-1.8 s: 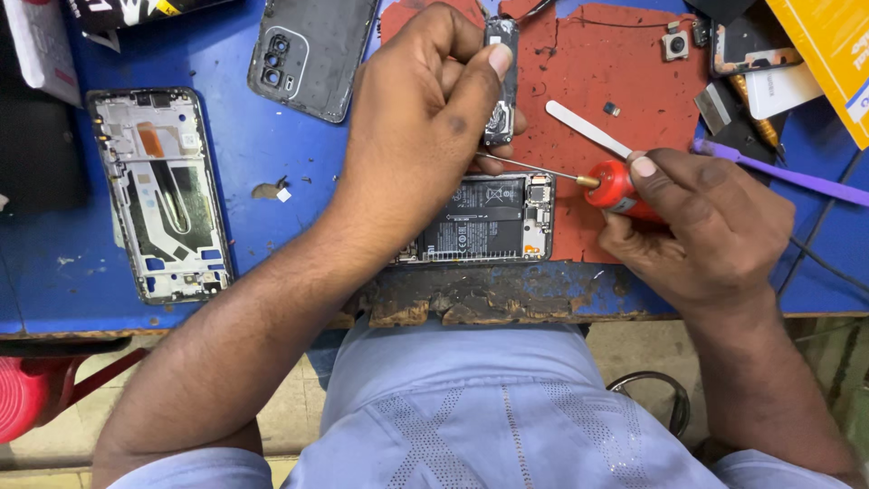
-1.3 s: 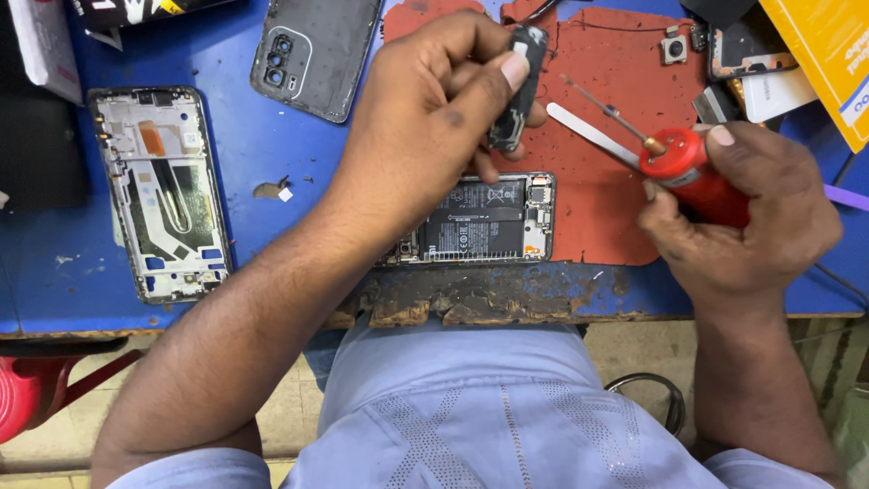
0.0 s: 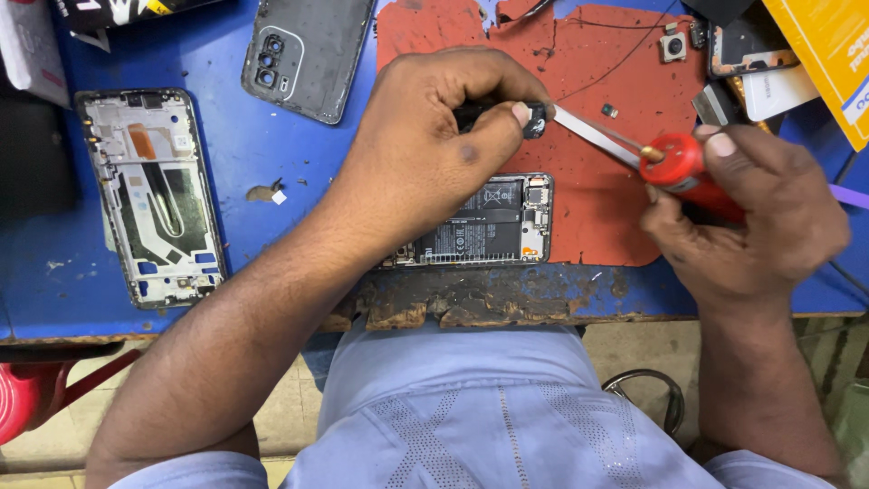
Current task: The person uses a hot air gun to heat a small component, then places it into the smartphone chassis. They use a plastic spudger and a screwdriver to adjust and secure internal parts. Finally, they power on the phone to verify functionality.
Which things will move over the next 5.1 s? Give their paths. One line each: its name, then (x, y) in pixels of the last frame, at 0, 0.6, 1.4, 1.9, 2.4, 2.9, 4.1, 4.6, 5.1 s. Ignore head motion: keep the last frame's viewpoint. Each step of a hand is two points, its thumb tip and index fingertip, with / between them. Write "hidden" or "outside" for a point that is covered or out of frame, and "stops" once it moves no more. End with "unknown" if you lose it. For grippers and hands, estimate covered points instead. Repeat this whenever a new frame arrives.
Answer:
black phone speaker module: (505, 115) (501, 117) (498, 119) (498, 115) (512, 104) (510, 106) (511, 98) stops
red electric rotary tool with metal tip: (695, 179) (680, 180) (672, 182) (671, 183) (683, 182) (680, 176) (669, 180) (674, 180) (680, 179)
left hand: (519, 116)/(536, 109) (519, 120)/(537, 113) (512, 119)/(529, 115) (504, 113)/(529, 110) (517, 98)/(538, 87) (512, 110)/(526, 95) (505, 103)/(526, 88) (507, 98)/(532, 84) (511, 100)/(531, 86)
right hand: (653, 183)/(712, 150) (639, 185)/(703, 154) (641, 186)/(688, 154) (638, 187)/(687, 155) (643, 185)/(705, 153) (648, 178)/(701, 149) (641, 183)/(689, 144) (644, 186)/(697, 152) (648, 187)/(702, 149)

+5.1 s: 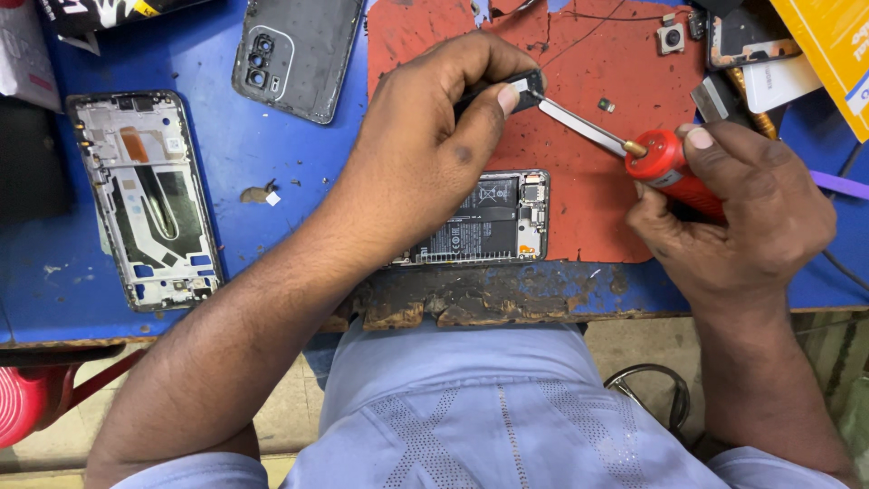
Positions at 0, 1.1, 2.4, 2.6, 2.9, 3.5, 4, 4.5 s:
black phone speaker module: (502, 94) (519, 102) (518, 96) (515, 93) (519, 88) (518, 78) stops
red electric rotary tool with metal tip: (676, 173) (670, 174) (667, 172) (658, 173) stops
left hand: (502, 96)/(522, 81) (516, 76)/(552, 90) (503, 75)/(537, 76) (499, 65)/(536, 65) (501, 74)/(530, 76) (503, 127)/(547, 56) (506, 129)/(554, 48) (514, 126)/(554, 48)
right hand: (645, 180)/(698, 141) (633, 178)/(693, 141) (630, 172)/(689, 142) (625, 177)/(678, 142) (627, 178)/(681, 136) (626, 176)/(678, 140) stops

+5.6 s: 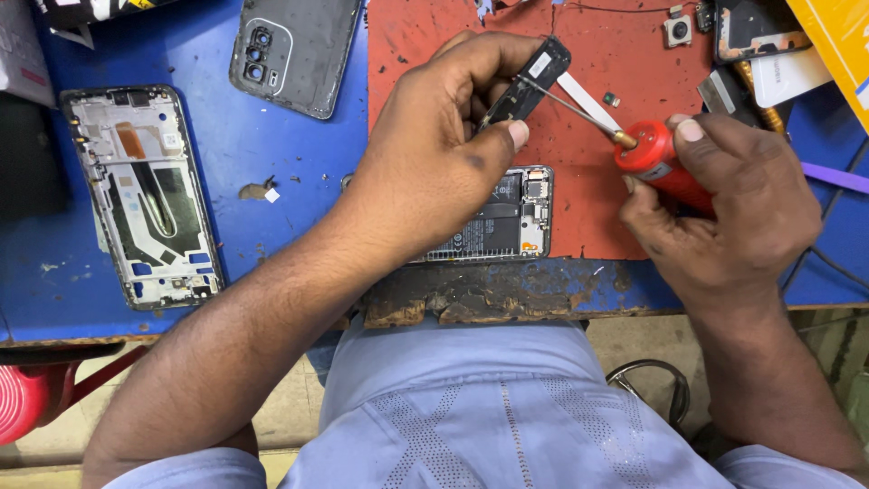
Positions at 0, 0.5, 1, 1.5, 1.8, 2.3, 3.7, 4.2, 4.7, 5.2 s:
black phone speaker module: (523, 90) (525, 90) (527, 92) (524, 90) (525, 87) (531, 51) (535, 78) (531, 77) (529, 80) (523, 79)
red electric rotary tool with metal tip: (665, 166) (663, 167) (676, 167) (679, 165) (671, 168) (708, 160) (669, 170) (665, 173) (665, 174) (653, 174)
left hand: (515, 132)/(545, 62) (521, 132)/(553, 60) (518, 136)/(551, 65) (516, 135)/(547, 69) (513, 133)/(547, 64) (505, 121)/(534, 21) (503, 132)/(552, 41) (497, 133)/(544, 37) stops
right hand: (637, 175)/(689, 138) (629, 177)/(685, 139) (646, 176)/(699, 136) (648, 176)/(704, 140) (644, 178)/(696, 139) (673, 170)/(737, 131) (643, 175)/(691, 143) (631, 187)/(687, 145) (628, 184)/(684, 144) (622, 182)/(674, 144)

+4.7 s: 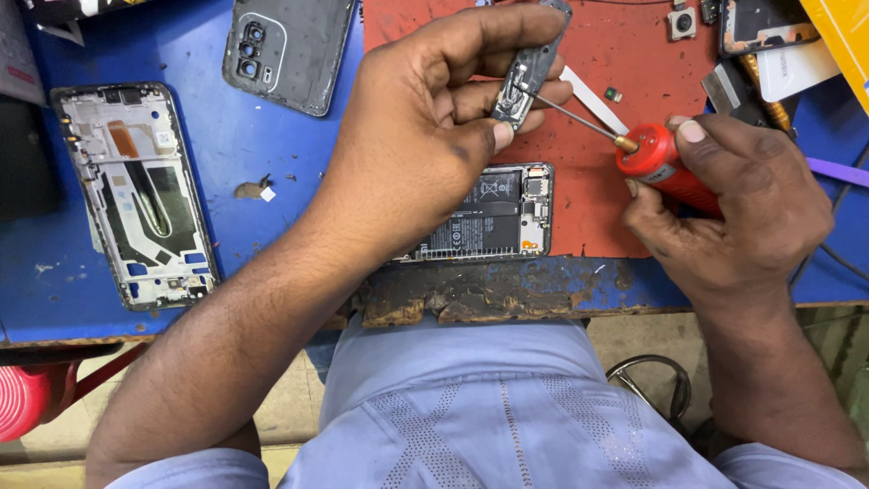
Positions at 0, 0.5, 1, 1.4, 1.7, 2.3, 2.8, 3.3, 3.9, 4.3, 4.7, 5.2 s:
black phone speaker module: (528, 71) (522, 70) (524, 69) (522, 69) (523, 72) (524, 71) (524, 69) (526, 64) (531, 69) (534, 73) (525, 60) (481, 44)
red electric rotary tool with metal tip: (669, 168) (656, 168) (656, 170) (653, 170) (655, 174) (651, 178) (652, 177) (693, 174) (661, 173) (653, 180) (794, 126) (796, 132)
left hand: (497, 124)/(541, 29) (493, 124)/(541, 21) (492, 127)/(535, 26) (486, 130)/(530, 23) (492, 129)/(537, 20) (492, 127)/(538, 28) (494, 125)/(536, 26) (504, 127)/(536, 13) (492, 133)/(539, 17) (499, 133)/(545, 28) (504, 113)/(536, 13) (468, 7)/outside
right hand: (631, 179)/(690, 137) (625, 177)/(679, 137) (622, 177)/(676, 137) (625, 177)/(675, 144) (626, 180)/(674, 145) (620, 178)/(670, 141) (623, 178)/(672, 146) (651, 183)/(709, 138) (628, 180)/(682, 140) (622, 179)/(674, 145) (749, 149)/(813, 103) (762, 158)/(813, 114)

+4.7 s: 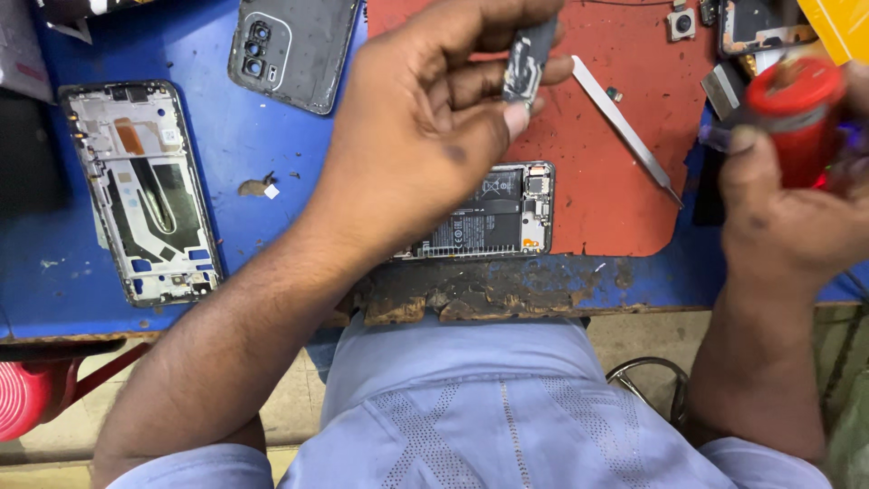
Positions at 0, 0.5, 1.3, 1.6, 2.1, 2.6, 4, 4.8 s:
black phone speaker module: (531, 52) (487, 35) (529, 198) (538, 210) (535, 194) (527, 201) (531, 211) (532, 207)
red electric rotary tool with metal tip: (796, 122) (795, 128) (729, 173) stops
left hand: (508, 105)/(543, 4) outside (518, 221)/(503, 132) (528, 231)/(522, 151) (465, 221)/(469, 176) (492, 283)/(510, 242) (489, 289)/(511, 255) (500, 300)/(519, 253)
right hand: (750, 145)/(814, 100) (761, 154)/(813, 111) (620, 205)/(651, 173) (520, 258)/(556, 202) (533, 250)/(554, 175) (537, 255)/(543, 190) (537, 234)/(537, 187) (541, 234)/(532, 187)

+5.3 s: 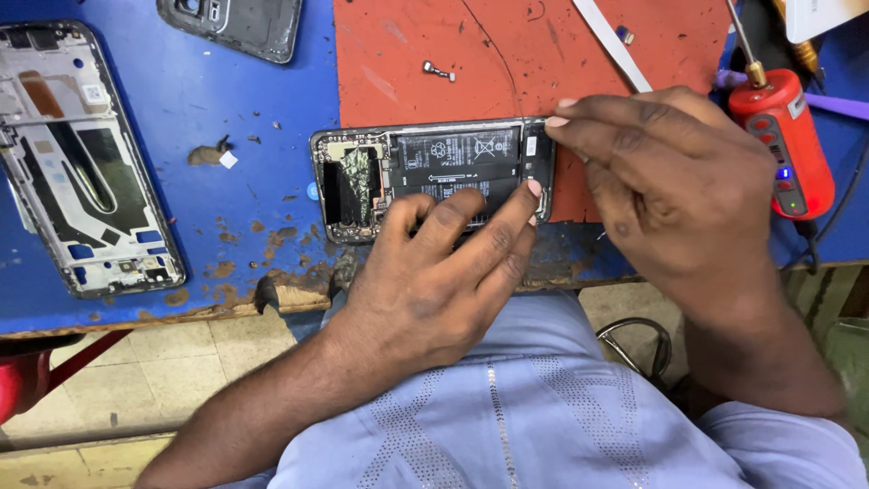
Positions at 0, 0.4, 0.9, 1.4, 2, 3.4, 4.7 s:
black phone speaker module: (538, 168) (537, 168) (536, 169) (536, 171) (537, 167) (550, 181) (544, 168)
left hand: (507, 271)/(516, 232) (506, 270)/(520, 230) (505, 274)/(520, 234) (507, 273)/(517, 238) (503, 279)/(523, 234) (512, 124)/(505, 109) (485, 150)/(484, 135)
right hand: (588, 146)/(558, 126) (578, 169)/(551, 128) (544, 151)/(544, 112) (539, 153)/(533, 114) (535, 182)/(555, 109) (556, 171)/(559, 138) (565, 148)/(549, 117)

